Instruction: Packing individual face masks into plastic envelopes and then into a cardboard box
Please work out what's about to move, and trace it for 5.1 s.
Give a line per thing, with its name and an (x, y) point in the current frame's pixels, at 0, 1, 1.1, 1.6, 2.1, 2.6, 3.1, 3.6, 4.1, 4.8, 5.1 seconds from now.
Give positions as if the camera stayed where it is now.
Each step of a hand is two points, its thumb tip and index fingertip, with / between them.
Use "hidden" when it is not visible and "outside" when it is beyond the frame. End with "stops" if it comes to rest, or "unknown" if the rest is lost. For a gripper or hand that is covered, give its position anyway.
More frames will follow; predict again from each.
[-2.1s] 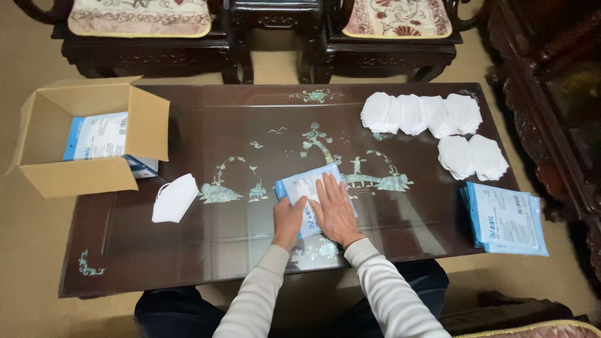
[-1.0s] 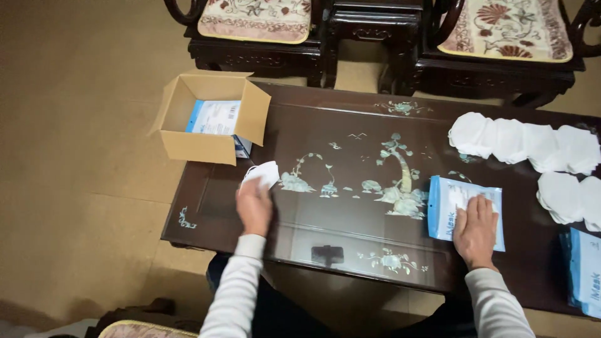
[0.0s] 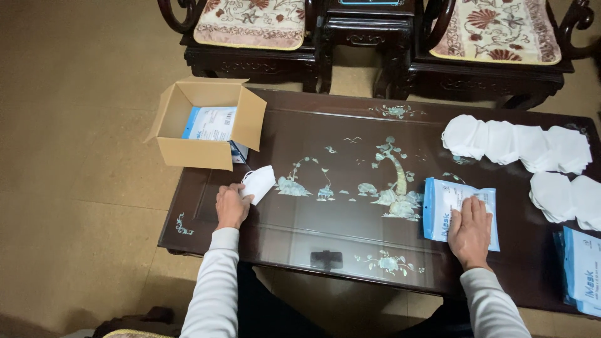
blue and white plastic mask envelope: (460, 213) (460, 213) (460, 213) (460, 213) (460, 213) (460, 213) (460, 213) (460, 212) (401, 208) (378, 210) (377, 209)
white folded face mask: (258, 183) (308, 207) (337, 217) (354, 198) (356, 192) (352, 210) (351, 205) (352, 206) (366, 217) hidden hidden
left hand: (251, 198)/(242, 187) (291, 210)/(290, 204) (326, 214)/(319, 208) (341, 199)/(341, 198) (353, 201)/(352, 201) (343, 194)/(347, 190) (354, 195)/(351, 194) (351, 198)/(349, 197) (366, 214)/(362, 215) (380, 203)/(375, 203) (377, 211)/(367, 211)
right hand: (455, 213)/(466, 199) (455, 210)/(466, 199) (454, 210)/(467, 198) (385, 197)/(388, 188) (363, 203)/(363, 202) (365, 205)/(365, 202) (406, 196)/(415, 188) (430, 211)/(439, 211) (386, 216)/(387, 218) (382, 213)/(393, 191) (382, 214)/(391, 192)

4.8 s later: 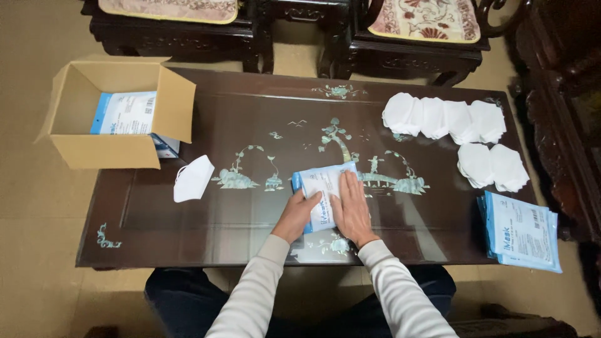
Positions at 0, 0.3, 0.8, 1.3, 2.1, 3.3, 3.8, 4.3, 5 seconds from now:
blue and white plastic mask envelope: (328, 195) (327, 194) (328, 195) (329, 194) (389, 189) (397, 189) stops
white folded face mask: (193, 178) (193, 178) (193, 178) (193, 178) (193, 178) (309, 194) (306, 181) (308, 179) (301, 193)
left hand: (328, 189)/(324, 189) (326, 196)/(317, 197) (324, 191)/(319, 189) (317, 196)/(314, 198) (280, 191)/(277, 185) (296, 197)/(296, 192) (305, 190)/(302, 191) (304, 194)/(304, 193) (299, 187)/(299, 189)
right hand: (332, 198)/(341, 175) (331, 199)/(339, 176) (329, 199)/(336, 178) (326, 200)/(333, 179) (387, 190)/(391, 175) (374, 185)/(377, 177) (313, 186)/(312, 194) (311, 194)/(309, 194) (317, 190)/(322, 186)

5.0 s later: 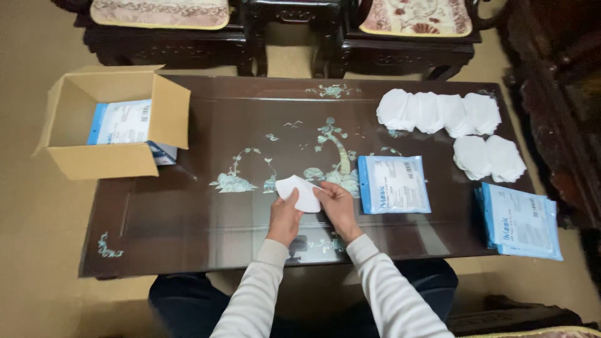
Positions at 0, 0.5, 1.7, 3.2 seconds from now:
blue and white plastic mask envelope: (393, 184) (394, 185) (323, 198) (325, 198)
left hand: (298, 188)/(297, 189) (300, 190)/(299, 188) (297, 184)/(309, 192) (316, 201)/(292, 187)
right hand: (316, 190)/(320, 185) (364, 189)/(379, 180) (335, 194)/(343, 172) (328, 199)/(329, 180)

